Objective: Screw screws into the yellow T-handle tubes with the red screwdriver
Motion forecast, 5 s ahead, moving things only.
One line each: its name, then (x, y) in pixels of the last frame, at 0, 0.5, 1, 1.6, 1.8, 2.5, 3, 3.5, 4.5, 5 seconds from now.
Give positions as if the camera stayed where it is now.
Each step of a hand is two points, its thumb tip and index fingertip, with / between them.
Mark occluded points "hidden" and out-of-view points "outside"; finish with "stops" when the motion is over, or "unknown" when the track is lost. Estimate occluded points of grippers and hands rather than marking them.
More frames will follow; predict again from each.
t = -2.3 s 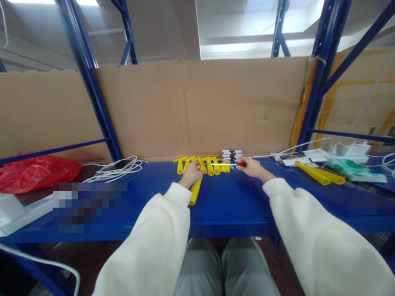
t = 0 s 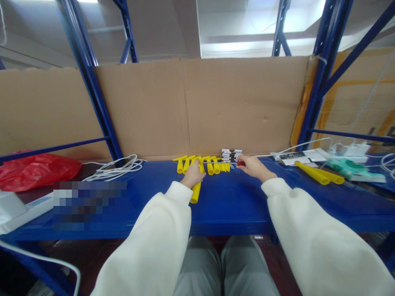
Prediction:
right hand: (238, 165)/(237, 164) (240, 165)/(239, 165) (236, 168)/(239, 168) (235, 169)/(241, 171) (235, 171)/(241, 171) (235, 170)/(240, 173) (234, 172)/(240, 173) (231, 173)/(239, 172) (235, 172)/(239, 172) (235, 171)/(240, 173)

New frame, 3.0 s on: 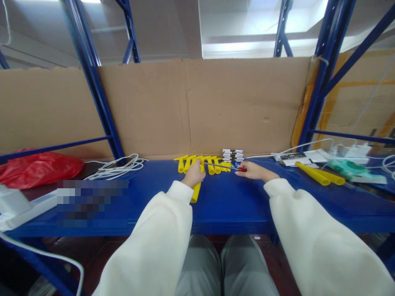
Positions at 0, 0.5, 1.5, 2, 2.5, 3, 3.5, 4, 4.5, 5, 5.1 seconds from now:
right hand: (234, 172)/(241, 173) (232, 173)/(240, 173) (236, 172)/(240, 172) (235, 172)/(240, 173) (238, 171)/(241, 169) (243, 169)/(241, 168) (243, 167)/(241, 167) (241, 173)/(244, 174) stops

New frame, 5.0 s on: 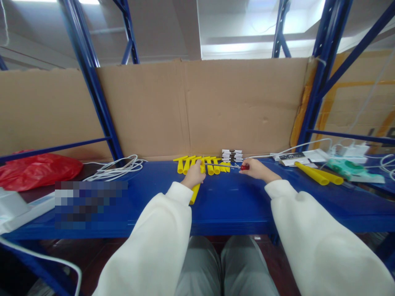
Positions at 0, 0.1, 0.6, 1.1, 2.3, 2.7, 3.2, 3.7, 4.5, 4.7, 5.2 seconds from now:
red-handled screwdriver: (233, 166) (233, 166) (233, 168) (234, 172) (234, 176) stops
yellow T-handle tube: (197, 182) (198, 182) (197, 182) (197, 182) (205, 179) (209, 178) stops
left hand: (201, 175)/(204, 166) (201, 175)/(204, 167) (201, 174)/(203, 166) (202, 174)/(203, 165) (213, 172)/(215, 161) (216, 174)/(222, 164) (217, 174)/(222, 164) (213, 171)/(217, 160) (213, 172)/(217, 161) (214, 171)/(217, 161) (219, 171)/(220, 160)
right hand: (239, 171)/(242, 171) (240, 170)/(242, 170) (242, 171)/(242, 169) (245, 175)/(242, 174) (227, 168)/(224, 166) (222, 166)/(222, 169) (223, 166)/(223, 170) (240, 162)/(239, 165) (242, 167)/(239, 170) stops

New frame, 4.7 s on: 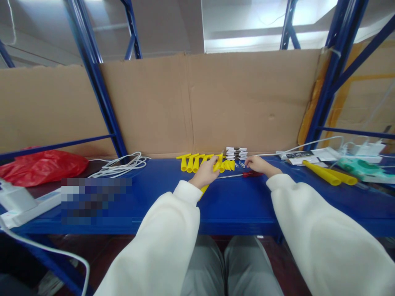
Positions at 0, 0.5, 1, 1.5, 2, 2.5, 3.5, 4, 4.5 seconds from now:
yellow T-handle tube: (212, 174) (213, 175) (233, 169) (224, 166) (203, 162) (205, 165) (206, 164) (207, 164) (210, 167)
left hand: (217, 169)/(221, 159) (223, 169)/(224, 158) (241, 161)/(239, 158) (232, 156)/(229, 151) (208, 155)/(208, 141) (212, 158)/(212, 145) (212, 158)/(213, 145) (213, 159)/(214, 145) (216, 163)/(221, 148)
right hand: (249, 164)/(243, 166) (247, 165)/(241, 166) (250, 165)/(244, 166) (250, 165)/(244, 167) (253, 167)/(245, 169) (244, 168)/(243, 172) (252, 170)/(247, 176) (244, 168)/(237, 172) (240, 167)/(234, 168)

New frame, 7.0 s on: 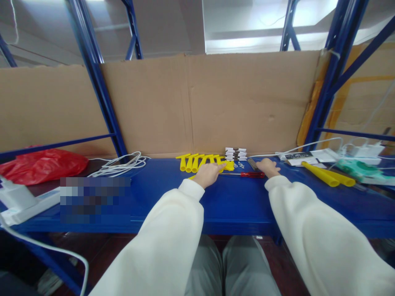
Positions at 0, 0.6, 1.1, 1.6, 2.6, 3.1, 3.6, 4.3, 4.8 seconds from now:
left hand: (217, 170)/(225, 164) (218, 170)/(221, 167) (220, 170)/(224, 168) (218, 169)/(226, 166) (209, 165)/(215, 159) stops
right hand: (252, 160)/(258, 161) (236, 164)/(226, 156) (235, 165)/(223, 160) (233, 167)/(224, 164) unknown

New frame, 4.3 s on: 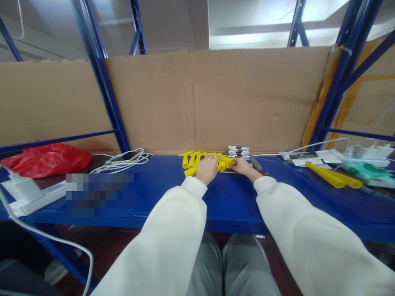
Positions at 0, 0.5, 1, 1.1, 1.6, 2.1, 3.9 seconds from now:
yellow T-handle tube: (210, 166) (210, 167) (210, 167) (210, 167) (214, 167) (214, 168) (179, 159)
left hand: (213, 163)/(219, 157) (213, 163)/(219, 158) (214, 164)/(220, 158) (214, 164)/(220, 159) (216, 165)/(220, 160) (216, 166)/(221, 160) (184, 159)/(180, 155)
right hand: (230, 167)/(229, 163) (232, 168)/(231, 168) (242, 162)/(237, 160) (241, 162)/(237, 160) (226, 155)/(224, 160) (222, 158)/(221, 161) (240, 156)/(237, 159)

